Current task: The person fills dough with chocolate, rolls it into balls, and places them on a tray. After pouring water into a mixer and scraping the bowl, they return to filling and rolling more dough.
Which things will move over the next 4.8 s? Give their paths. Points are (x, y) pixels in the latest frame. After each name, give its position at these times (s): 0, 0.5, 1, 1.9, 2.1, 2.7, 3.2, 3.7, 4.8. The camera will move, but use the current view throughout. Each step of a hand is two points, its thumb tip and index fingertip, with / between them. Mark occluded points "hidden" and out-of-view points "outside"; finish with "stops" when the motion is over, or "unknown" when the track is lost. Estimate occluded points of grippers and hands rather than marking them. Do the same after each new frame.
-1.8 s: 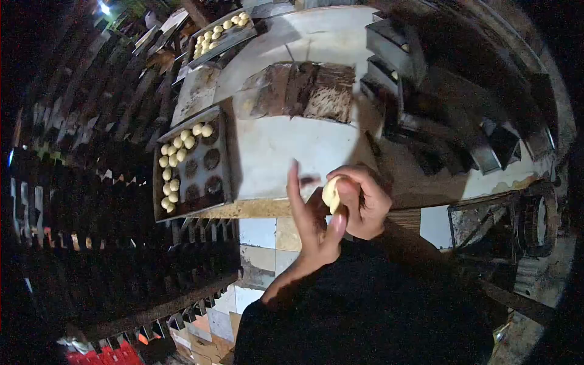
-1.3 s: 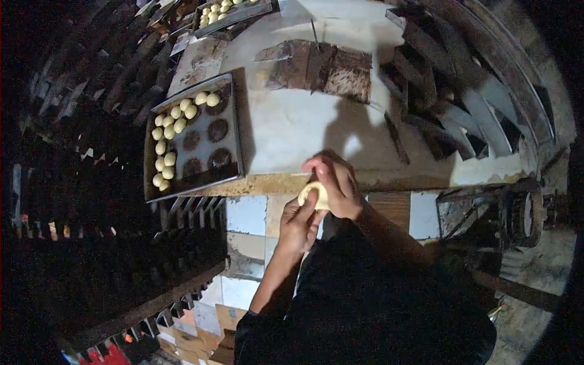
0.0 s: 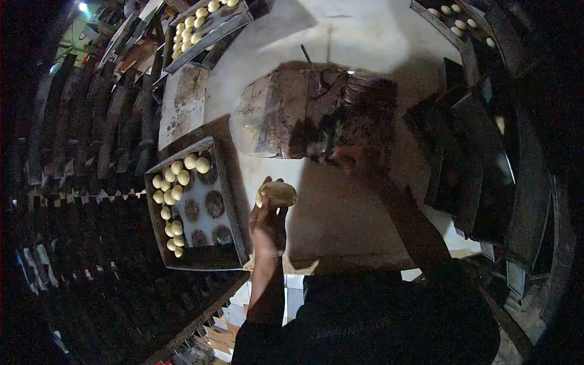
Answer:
pale dough ball: (277, 194) (289, 186) (303, 194) outside outside outside outside hidden hidden
pale dough ball: (179, 240) (179, 240) (179, 240) (179, 240) (179, 240) (179, 240) (179, 240) (179, 240) (168, 251)
metal spoon: (328, 157) (332, 162) (376, 171) hidden hidden hidden (385, 168) stops
left hand: (264, 199)/(268, 180) (274, 188)/(283, 172) (280, 198)/(294, 177) outside/(223, 363) outside outside (495, 338)/(495, 334) unknown
right hand: (335, 159)/(329, 153) (344, 170)/(338, 161) (373, 170)/(371, 161) outside outside outside (494, 355)/(500, 356) unknown

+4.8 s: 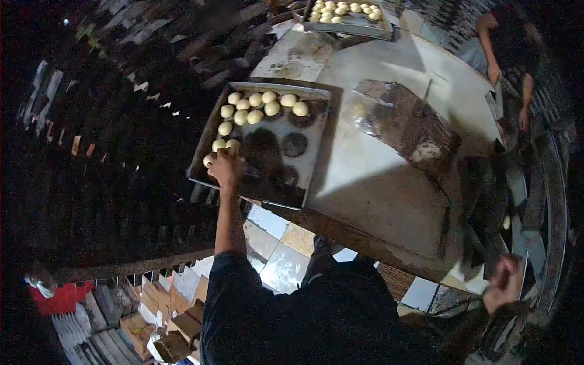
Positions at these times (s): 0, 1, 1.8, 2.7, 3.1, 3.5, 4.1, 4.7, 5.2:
pale dough ball: (220, 157) (397, 307) (382, 205) (393, 171) (411, 147) (412, 156) (394, 229) (295, 349) (468, 347)
metal spoon: (442, 190) (442, 190) (434, 181) (425, 142) (420, 153) (434, 181) (437, 183) stops
left hand: (237, 153)/(225, 150) (413, 318)/(408, 290) (373, 205)/(376, 200) (389, 171)/(385, 164) (405, 144)/(405, 145) (403, 150)/(407, 152) (389, 250)/(366, 198) (318, 343)/(297, 337) (458, 357)/(467, 335)
right hand: (502, 267)/(505, 259) (409, 294)/(404, 278) (437, 190)/(442, 177) (428, 147)/(431, 141) (427, 163)/(426, 154) (440, 187)/(440, 178) (404, 241)/(413, 234) (298, 357)/(306, 351) (454, 349)/(468, 352)

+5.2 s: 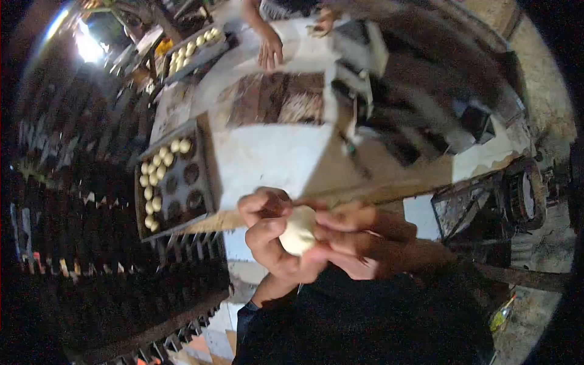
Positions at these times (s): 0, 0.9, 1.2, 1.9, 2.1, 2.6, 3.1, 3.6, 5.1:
pale dough ball: (298, 230) outside hidden hidden hidden (385, 4) stops
pale dough ball: (156, 203) (156, 203) (156, 203) (156, 192) (187, 165) (323, 157) (221, 230) (230, 201) (260, 124)
metal spoon: (317, 123) (317, 123) (317, 123) (317, 123) (317, 123) (317, 123) (317, 123) (316, 122) (299, 124)
left hand: (330, 257)/(270, 213) (488, 120)/(465, 63) (340, 163)/(314, 125) (160, 190)/(154, 195) (197, 167)/(165, 157) (323, 166)/(311, 142) (215, 229)/(228, 219) (219, 202)/(232, 192) (246, 124)/(257, 119)
right hand: (326, 249)/(322, 240) outside (399, 17)/(382, 12) (271, 143)/(272, 136) (251, 167)/(255, 159) (331, 156)/(321, 129) (222, 208)/(221, 200) (326, 128)/(322, 114) (311, 126)/(304, 115)

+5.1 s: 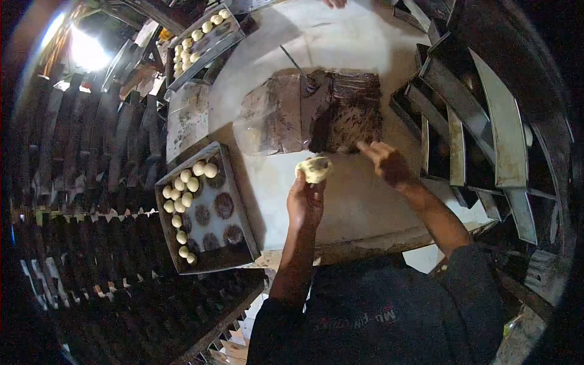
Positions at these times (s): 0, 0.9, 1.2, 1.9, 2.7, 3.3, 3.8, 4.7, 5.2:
pale dough ball: (314, 170) (248, 337) outside (417, 349) hidden hidden hidden hidden hidden
pale dough ball: (191, 258) (191, 258) (191, 258) (191, 258) (191, 258) (191, 258) (186, 263) (377, 303) (290, 316)
metal spoon: (354, 149) (378, 153) stops
left hand: (295, 172)/(307, 160) outside/(222, 329) outside outside unknown
right hand: (371, 159)/(363, 144) (258, 362)/(253, 364) outside outside unknown

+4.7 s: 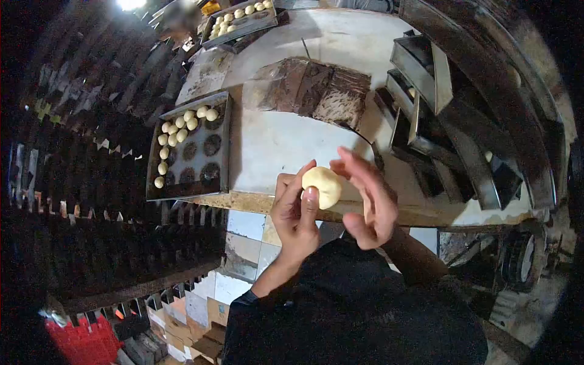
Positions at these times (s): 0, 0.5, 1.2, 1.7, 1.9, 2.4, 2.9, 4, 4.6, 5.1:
pale dough ball: (321, 187) (232, 226) (270, 148) (264, 120) (275, 107) (298, 109) (276, 118) (202, 289) (459, 263) (549, 232)
metal spoon: (358, 133) (358, 133) (344, 123) (322, 92) (307, 100) (343, 122) (360, 129) stops
left hand: (323, 190)/(311, 163) (232, 222)/(248, 216) (267, 145)/(273, 147) (259, 117)/(263, 116) (265, 105)/(273, 105) (285, 108)/(295, 108) (284, 129)/(271, 114) (186, 302)/(214, 265) (493, 276)/(496, 235) (543, 253)/(548, 222)
right hand: (337, 205)/(337, 178) (239, 203)/(242, 195) (352, 128)/(351, 117) (319, 96)/(323, 97) (314, 98)/(315, 99) (355, 127)/(351, 117) (281, 122)/(291, 113) (219, 294)/(209, 282) (457, 268)/(467, 247) (551, 240)/(555, 223)

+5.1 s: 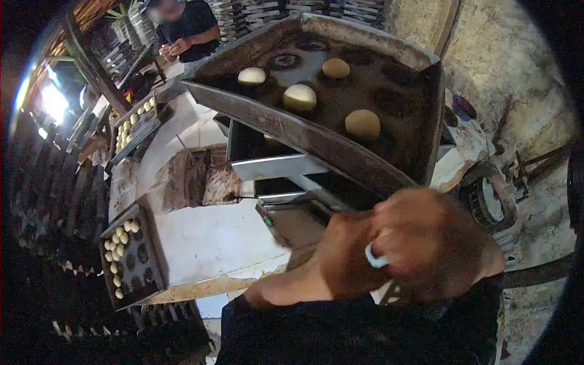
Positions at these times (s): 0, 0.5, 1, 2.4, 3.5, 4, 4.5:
pale dough ball: (377, 255) (384, 91) hidden hidden hidden hidden hidden
pale dough ball: (119, 293) (119, 293) (119, 293) (170, 318) (167, 258) (165, 248) (181, 210)
metal spoon: (245, 197) (245, 197) (245, 197) (245, 197) (209, 189) (208, 192) (194, 211)
left hand: (407, 268)/(406, 221) (257, 309)/(230, 282) (116, 288)/(119, 295) (163, 323)/(169, 318) (153, 255)/(163, 249) (153, 243)/(162, 238) (165, 207)/(175, 201)
right hand: (395, 259)/(384, 238) (395, 119)/(378, 90) (347, 233)/(354, 189) (157, 303)/(157, 297) (207, 186)/(210, 184) (201, 193)/(203, 192) (198, 208)/(191, 201)

